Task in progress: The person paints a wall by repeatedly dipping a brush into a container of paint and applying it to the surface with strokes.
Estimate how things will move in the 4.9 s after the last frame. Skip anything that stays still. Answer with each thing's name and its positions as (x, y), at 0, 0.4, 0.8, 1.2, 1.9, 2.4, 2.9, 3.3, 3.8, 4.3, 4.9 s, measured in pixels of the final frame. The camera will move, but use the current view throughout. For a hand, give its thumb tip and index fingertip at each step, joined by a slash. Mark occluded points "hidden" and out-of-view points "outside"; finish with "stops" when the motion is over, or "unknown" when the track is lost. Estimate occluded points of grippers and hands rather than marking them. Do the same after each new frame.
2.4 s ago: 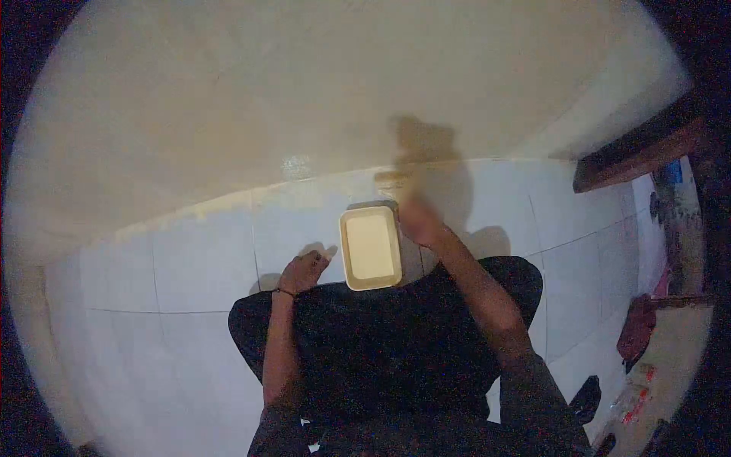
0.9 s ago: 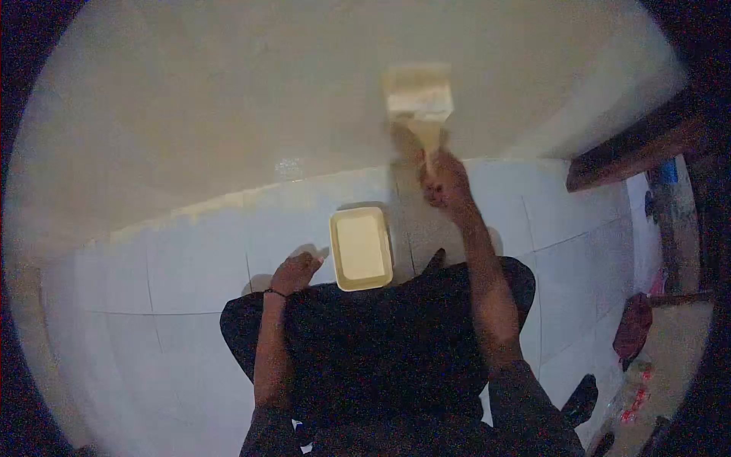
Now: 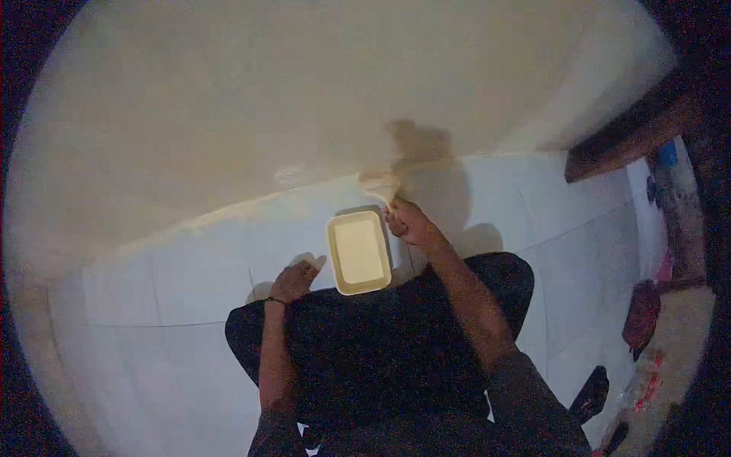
wide paintbrush: (383, 190) (388, 175) (408, 106) (421, 0) (389, 175) (388, 191) (403, 136) (447, 14) (425, 119) (409, 189) (446, 99)
left hand: (319, 275)/(311, 271) (315, 266)/(311, 263) (314, 273)/(326, 260) (320, 270)/(317, 268) stops
right hand: (390, 200)/(385, 208) (398, 186)/(389, 196) (423, 150)/(407, 156) (443, 55)/(415, 60) (399, 193)/(391, 204) (395, 203)/(389, 211) (422, 166)/(411, 175) (476, 76)/(448, 79) (442, 159)/(429, 164) (415, 197)/(410, 206) (475, 140)/(456, 147)

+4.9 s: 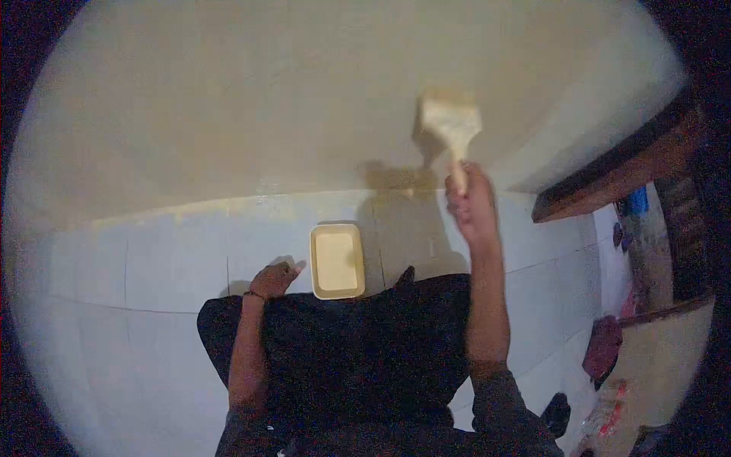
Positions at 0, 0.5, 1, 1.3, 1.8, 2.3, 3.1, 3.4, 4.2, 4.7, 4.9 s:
wide paintbrush: (452, 127) (504, 73) (447, 155) (436, 177) (435, 194) (435, 186) (569, 82) (508, 71) (422, 217) (415, 195) (423, 182)
right hand: (470, 163)/(454, 167) (507, 117)/(492, 114) (458, 185)/(449, 191) (445, 203)/(439, 207) (440, 207)/(437, 215) (440, 190)/(437, 196) (584, 65)/(562, 59) (513, 111)/(495, 110) (430, 220)/(425, 228) (420, 202)/(417, 209) (433, 193)/(427, 200)

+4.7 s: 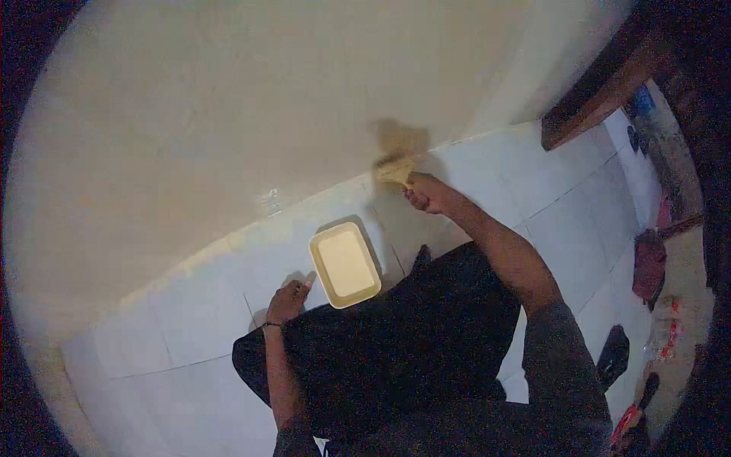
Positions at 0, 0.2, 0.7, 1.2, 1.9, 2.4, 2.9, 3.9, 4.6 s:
wide paintbrush: (399, 173) (399, 159) (443, 21) (446, 14) (422, 177) (412, 172) (431, 128) (455, 62) (433, 171)
right hand: (407, 178)/(406, 187) (414, 166)/(410, 177) (476, 68)/(456, 72) (471, 58)/(451, 64) (432, 182)/(431, 189) (423, 174)/(422, 179) (454, 140)/(445, 152) (475, 101)/(461, 107) (447, 174)/(444, 182)

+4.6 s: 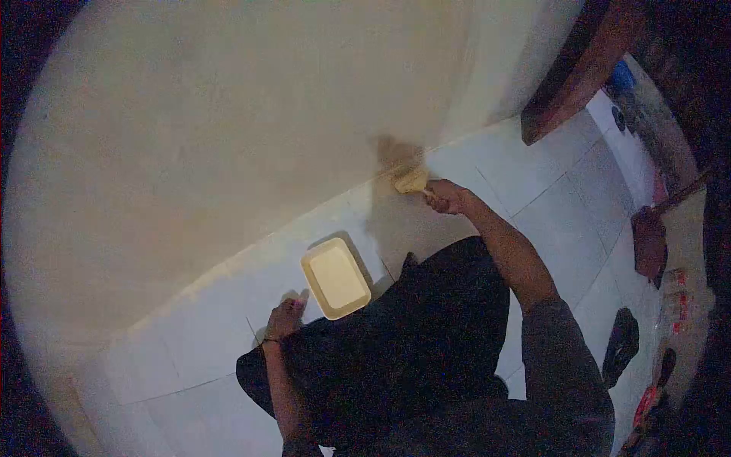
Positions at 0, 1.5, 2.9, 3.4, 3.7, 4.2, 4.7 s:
wide paintbrush: (412, 182) (323, 285) stops
left hand: (301, 305)/(300, 303) (300, 303)/(295, 298) (312, 324)/(305, 323) (320, 336)/(312, 332) (316, 332)/(310, 334) (315, 321)/(314, 315) (318, 318)/(323, 319)
right hand: (426, 183)/(425, 191) (343, 300)/(339, 308) stops

